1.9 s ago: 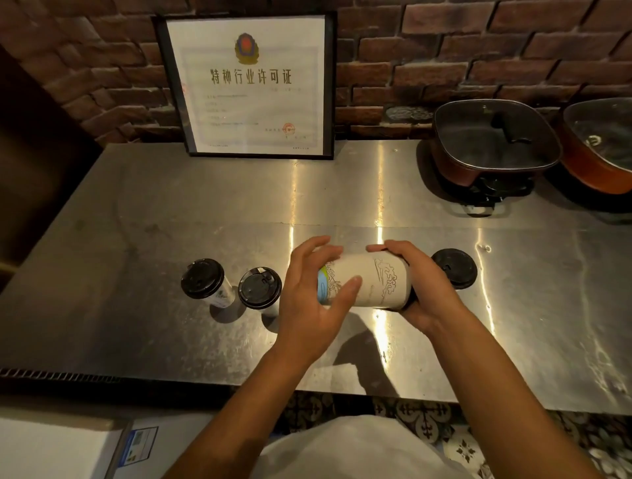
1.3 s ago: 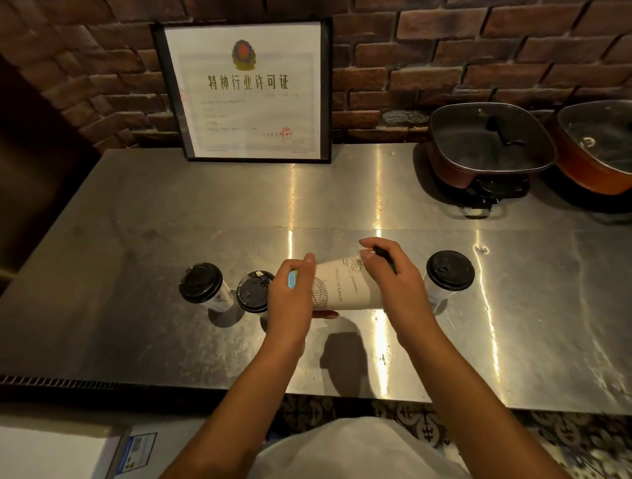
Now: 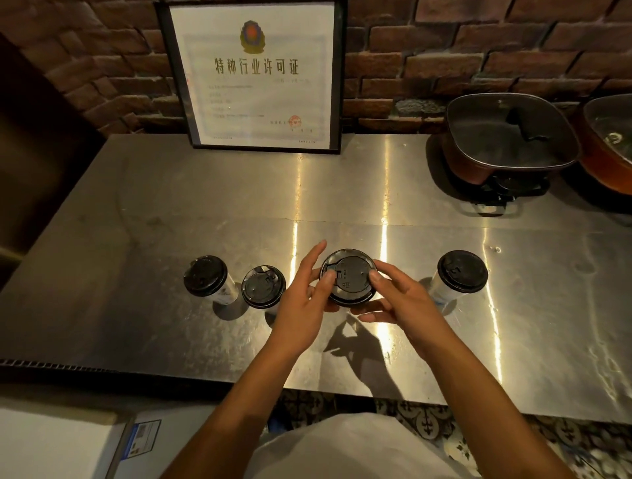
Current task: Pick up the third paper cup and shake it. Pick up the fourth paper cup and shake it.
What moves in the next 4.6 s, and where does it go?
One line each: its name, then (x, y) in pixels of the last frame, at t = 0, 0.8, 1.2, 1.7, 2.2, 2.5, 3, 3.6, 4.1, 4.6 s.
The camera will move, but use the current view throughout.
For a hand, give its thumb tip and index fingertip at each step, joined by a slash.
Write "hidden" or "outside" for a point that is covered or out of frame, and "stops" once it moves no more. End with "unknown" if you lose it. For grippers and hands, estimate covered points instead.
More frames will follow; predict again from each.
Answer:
white paper cup with black lid: (349, 278) (324, 295) (320, 290) stops
white paper cup with black lid: (457, 277) (457, 277) (457, 277) (457, 277) (457, 277) (457, 277) (457, 277) (463, 270) (446, 287) (431, 291)
left hand: (332, 271)/(325, 241) (316, 303)/(308, 272) (309, 292)/(301, 270) (313, 295)/(298, 265) (318, 275)/(317, 258) (355, 274)/(349, 249) (426, 271)/(417, 237) (454, 266)/(439, 251) (433, 277)/(429, 266) (422, 277)/(422, 276)
right hand: (370, 273)/(364, 260) (334, 294)/(332, 269) (328, 287)/(331, 265) (334, 281)/(344, 264) (393, 269)/(383, 260) (438, 282)/(434, 266) (465, 273)/(481, 251) (463, 259)/(460, 251) (441, 272)/(435, 259) (436, 266)/(426, 265)

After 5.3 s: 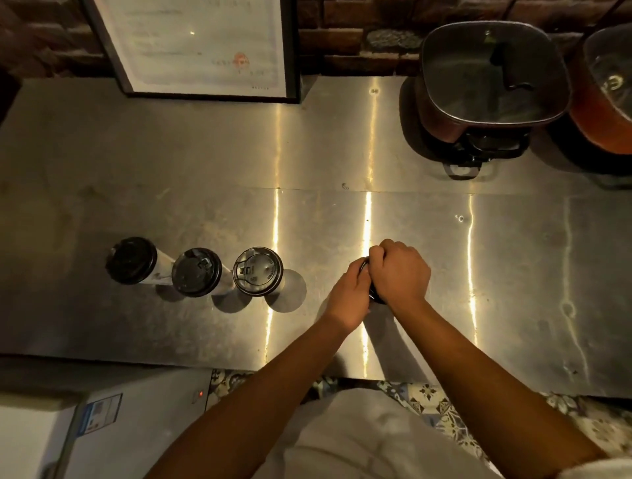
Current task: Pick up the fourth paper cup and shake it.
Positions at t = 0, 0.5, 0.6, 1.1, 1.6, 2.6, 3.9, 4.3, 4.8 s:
white paper cup with black lid: (373, 279) (380, 294) (384, 299) (395, 301) (289, 333) (252, 311) (205, 349) (211, 346) (197, 358)
left hand: (365, 264)/(370, 259) (370, 275)/(377, 276) (371, 279)/(379, 275) (368, 297)/(353, 252) (278, 289)/(273, 249) (231, 222)/(252, 234) (216, 264)/(230, 254) (229, 270)/(230, 235) (198, 233)/(222, 243)
right hand: (383, 251)/(382, 271) (374, 259)/(390, 267) (376, 263)/(388, 275) (426, 244)/(401, 260) (356, 262)/(338, 258) (334, 244)/(331, 203) (325, 234)/(306, 235) (331, 241)/(309, 234) (317, 276)/(315, 228)

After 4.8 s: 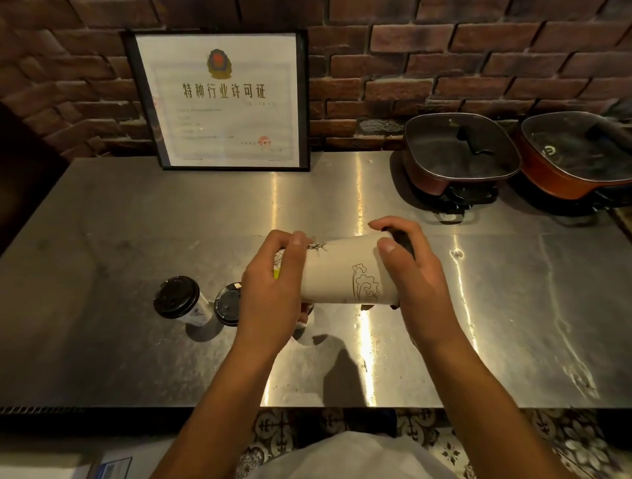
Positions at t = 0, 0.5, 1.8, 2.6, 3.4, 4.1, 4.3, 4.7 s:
white paper cup with black lid: (344, 270) (350, 282) (347, 274) (369, 285) (373, 288) (370, 300) stops
left hand: (294, 231)/(307, 240) (329, 263)/(327, 259) (303, 255)/(313, 256) (353, 267)/(356, 257) (358, 278)/(364, 257) (358, 294)/(361, 277) (358, 299)/(355, 283) (356, 305)/(352, 292)
right hand: (389, 244)/(371, 226) (384, 242)/(364, 247) (407, 249)/(370, 246) (394, 276)/(385, 254) (390, 284)/(387, 262) (383, 297)/(373, 285) (383, 299)/(373, 284) (382, 294)/(377, 273)

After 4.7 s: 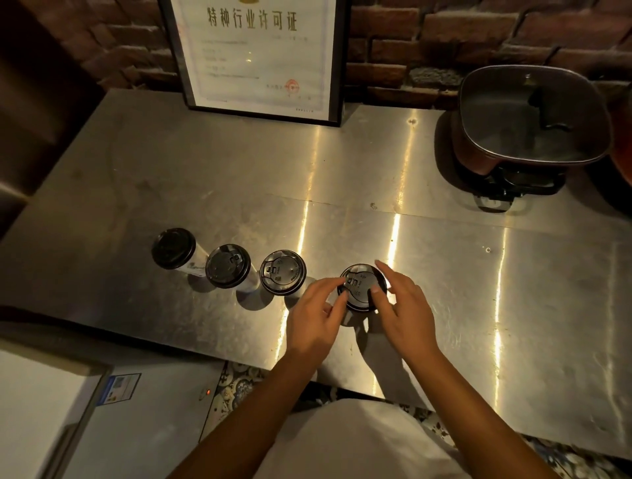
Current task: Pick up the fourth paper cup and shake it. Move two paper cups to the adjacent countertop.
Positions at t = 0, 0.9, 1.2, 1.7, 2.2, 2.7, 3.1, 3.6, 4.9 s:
white paper cup with black lid: (285, 276) (295, 273) (294, 274) (295, 277) (248, 260) (58, 386) outside hidden hidden
white paper cup with black lid: (360, 290) (354, 287) (353, 286) (350, 285) (322, 261) (156, 313) outside hidden hidden
left hand: (343, 293)/(344, 278) (314, 277)/(309, 256) (316, 280)/(308, 252) (311, 288)/(306, 253) (262, 268)/(251, 219) (73, 384)/(20, 351) outside unknown
right hand: (377, 286)/(378, 261) (332, 292)/(352, 255) (330, 293)/(353, 257) (323, 293)/(356, 257) (290, 269)/(318, 223) (126, 341)/(114, 277) outside unknown

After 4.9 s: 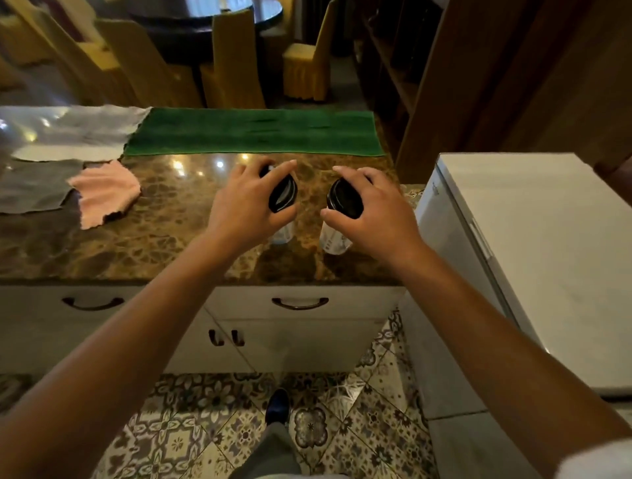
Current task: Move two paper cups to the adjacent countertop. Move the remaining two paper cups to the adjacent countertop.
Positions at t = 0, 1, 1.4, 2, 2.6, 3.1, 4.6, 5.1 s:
white paper cup with black lid: (280, 202) (230, 169) (228, 169) (214, 167) stops
white paper cup with black lid: (342, 212) (269, 169) stops
left hand: (297, 205)/(290, 158) (236, 158)/(232, 128) (239, 157)/(232, 128) (351, 138)/(354, 101) outside unknown
right hand: (324, 206)/(339, 164) (244, 157)/(259, 130) (238, 155)/(258, 128) (387, 156)/(408, 135) outside unknown

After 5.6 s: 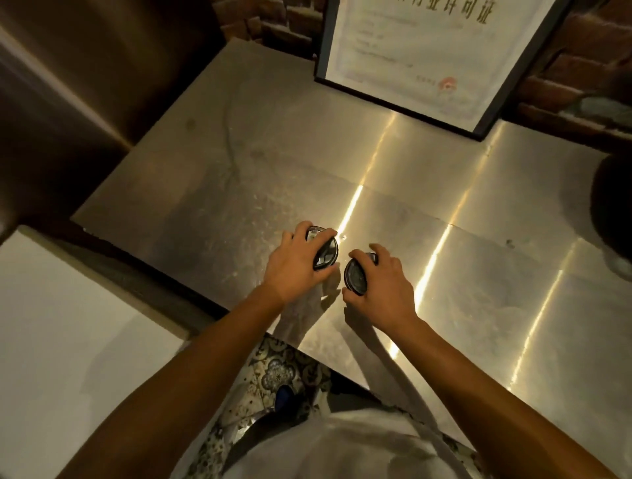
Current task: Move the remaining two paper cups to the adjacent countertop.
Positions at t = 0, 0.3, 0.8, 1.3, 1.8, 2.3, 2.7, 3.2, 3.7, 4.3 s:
white paper cup with black lid: (319, 251) (303, 252) (103, 347) outside hidden hidden hidden hidden hidden hidden
white paper cup with black lid: (359, 277) (360, 262) (179, 309) outside outside hidden hidden hidden hidden hidden
left hand: (336, 267)/(331, 231) (322, 263)/(309, 229) (100, 375)/(56, 337) outside unknown
right hand: (340, 291)/(352, 253) (343, 270)/(352, 231) (155, 333)/(149, 280) outside unknown

